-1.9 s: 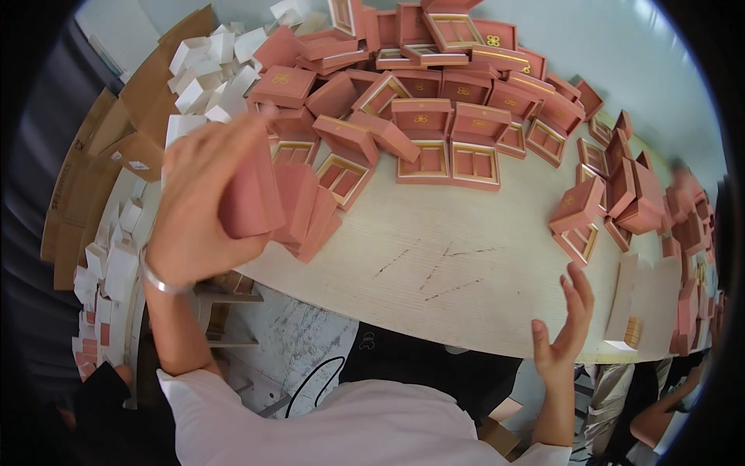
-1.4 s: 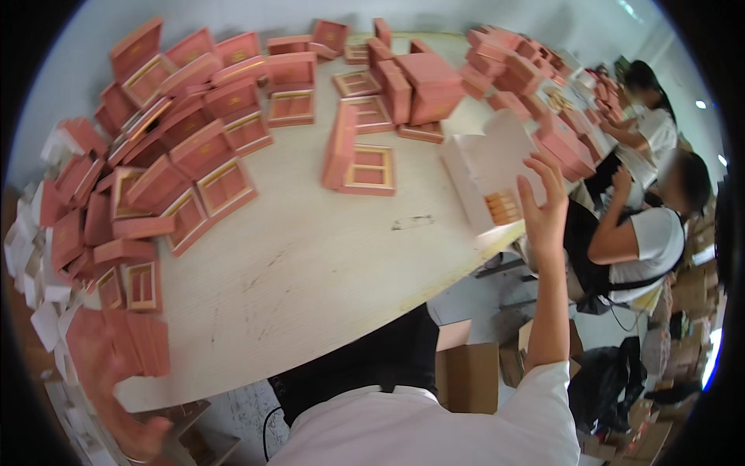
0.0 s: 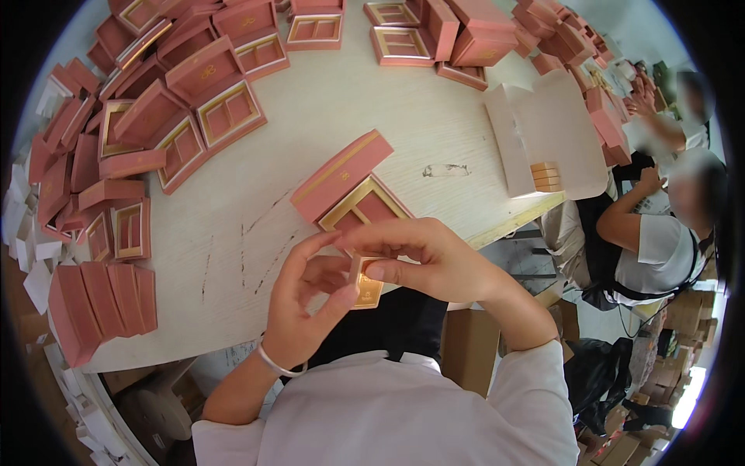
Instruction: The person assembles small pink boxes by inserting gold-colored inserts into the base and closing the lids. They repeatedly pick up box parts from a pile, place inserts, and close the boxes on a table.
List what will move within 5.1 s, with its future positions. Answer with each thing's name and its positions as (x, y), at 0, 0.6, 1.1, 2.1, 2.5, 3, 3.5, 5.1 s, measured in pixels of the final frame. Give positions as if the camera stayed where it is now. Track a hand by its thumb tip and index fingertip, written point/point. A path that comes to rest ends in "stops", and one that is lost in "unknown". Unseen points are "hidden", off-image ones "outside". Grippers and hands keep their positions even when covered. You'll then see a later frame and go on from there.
small gold bar: (367, 282) (365, 242) (348, 233) stops
small gold bar: hidden hidden hidden hidden hidden hidden (527, 159) (405, 235)
left hand: (350, 288)/(327, 234) (320, 230)/(302, 192) (330, 201)/(334, 168) (325, 201)/(329, 177) (283, 221)/(274, 168) (339, 315)/(346, 306) (363, 308)/(372, 302) (354, 264)/(341, 233)
right hand: (372, 269)/(348, 233) (382, 272)/(364, 235) (366, 258)/(352, 225) (361, 248)/(368, 242) (534, 163)/(535, 157) (547, 165)/(544, 158) (531, 163)/(530, 158) (415, 261)/(403, 237)

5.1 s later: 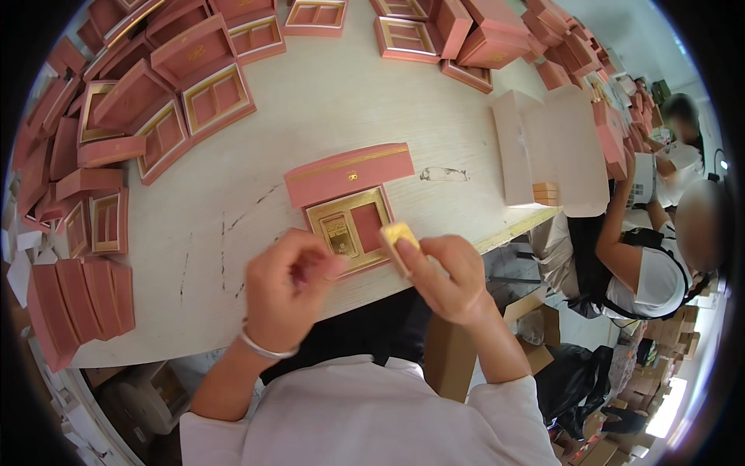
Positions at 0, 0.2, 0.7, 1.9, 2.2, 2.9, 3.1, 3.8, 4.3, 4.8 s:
pink gift box: (348, 205) (348, 205) (351, 207) (353, 209) (356, 210) (360, 210) (354, 208) (332, 240) (43, 346) hidden
small gold bar: (400, 246) (372, 236) (367, 227) (363, 231) (369, 228) (371, 227) (370, 227) hidden hidden hidden
left hand: (343, 273)/(331, 240) (293, 227)/(267, 177) (326, 222)/(320, 178) (334, 225)/(328, 166) (337, 226)/(331, 166) (332, 225)/(323, 165) (341, 263)/(307, 158) (347, 301)/(286, 190) unknown
right hand: (407, 271)/(398, 248) (391, 256)/(376, 231) (379, 254)/(368, 228) (390, 257)/(377, 226) (386, 253)/(379, 214) (378, 243)/(408, 224) (407, 190)/(427, 170) (365, 293)/(360, 240) (386, 262)/(390, 198) (611, 173)/(615, 160)

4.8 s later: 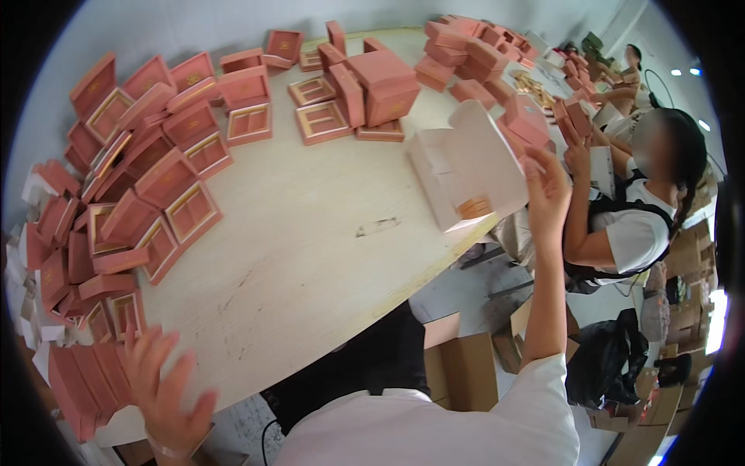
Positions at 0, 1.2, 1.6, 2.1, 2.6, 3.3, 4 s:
pink gift box: (385, 86) (358, 99) (329, 175) (283, 268) (302, 249) (314, 273) (316, 266)
small gold bar: hidden hidden hidden hidden hidden (470, 175) (320, 325)
left hand: (202, 393)/(168, 342) (256, 266)/(245, 234) (245, 240)/(262, 218) (256, 290)/(236, 240) (278, 280)/(241, 242) (299, 292)/(278, 247) (304, 333)/(298, 293)
right hand: (520, 165)/(522, 152) (369, 80)/(369, 83) (358, 190)/(355, 159) (282, 365)/(273, 319) (463, 208)/(459, 190) (466, 191)/(468, 153) (338, 346)/(320, 303)

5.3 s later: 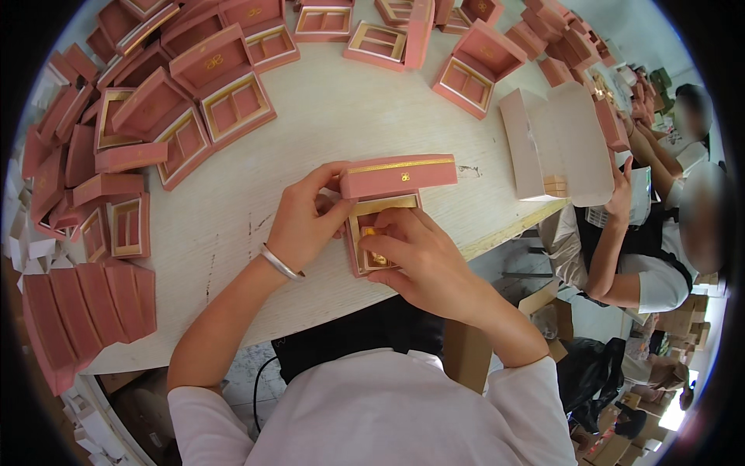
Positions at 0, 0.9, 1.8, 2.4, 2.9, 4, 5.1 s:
small gold bar: (375, 247) (379, 235) (374, 237) (375, 236) (374, 236) (370, 227) (370, 227)
left hand: (351, 199)/(353, 177) (355, 200)/(359, 170) (348, 201)/(353, 175) (351, 198)/(357, 172) (351, 201)/(354, 173) (359, 272)/(374, 242) (364, 273)/(378, 253)
right hand: (378, 275)/(374, 250) (389, 259)/(379, 239) (388, 257)/(365, 230) (384, 258)/(358, 214) (383, 259)/(361, 211) (570, 165)/(571, 161) (560, 152)/(561, 150)

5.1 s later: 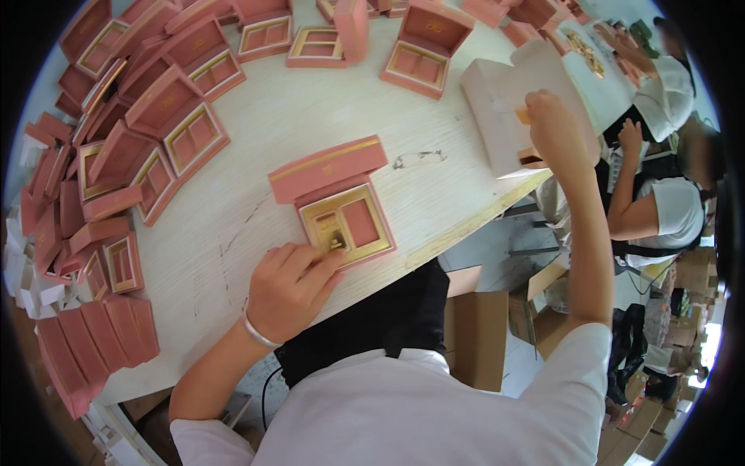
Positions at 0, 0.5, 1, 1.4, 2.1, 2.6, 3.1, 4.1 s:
small gold bar: (524, 115) (375, 260) (371, 259) (372, 224) (357, 225) stops
left hand: (331, 279)/(339, 257) (358, 274)/(357, 233) (342, 251)/(355, 234) (325, 270)/(319, 259) (340, 277)/(346, 264) (340, 272)/(340, 270) (341, 271)/(340, 270) (334, 287)/(262, 175)
right hand: (529, 116)/(531, 114) (401, 256)/(386, 219) (390, 285)/(382, 247) (386, 254)/(386, 228) (374, 251)/(371, 226) (392, 239)/(376, 229) (391, 235)/(379, 226) (385, 171)/(384, 127)

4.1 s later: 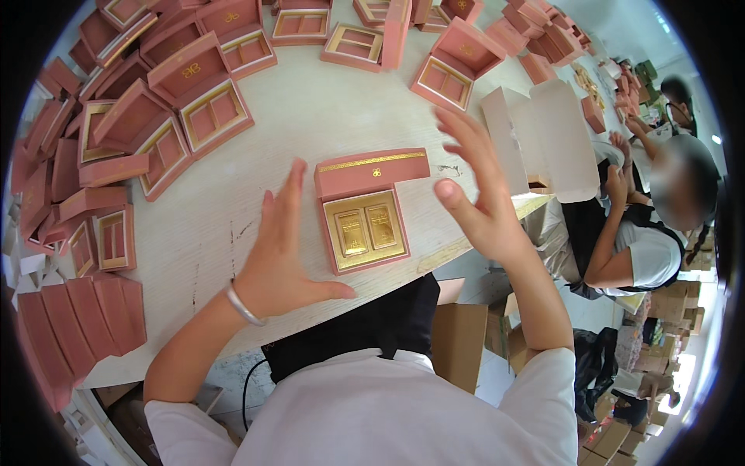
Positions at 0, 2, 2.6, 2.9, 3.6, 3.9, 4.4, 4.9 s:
pink gift box: (367, 206) (167, 289) (157, 285) stops
pink gift box: (456, 65) (456, 65) (455, 66) (446, 114) (397, 170) stops
small gold bar: hidden hidden hidden hidden (422, 251) (403, 247) (391, 209) (388, 202)
left hand: (349, 285)/(296, 163) (211, 316)/(184, 256) (422, 109)/(435, 85) (412, 154)/(428, 138) (398, 252)/(397, 215) (375, 234)/(381, 213) (327, 177)/(304, 143) (361, 186)/(356, 147)
right hand: (428, 179)/(430, 138) (559, 145)/(558, 127) (519, 182)/(519, 181) (513, 161)/(513, 154) (432, 258)/(422, 221) (411, 292)/(411, 213) (393, 239)/(396, 208) (392, 234)/(385, 205)

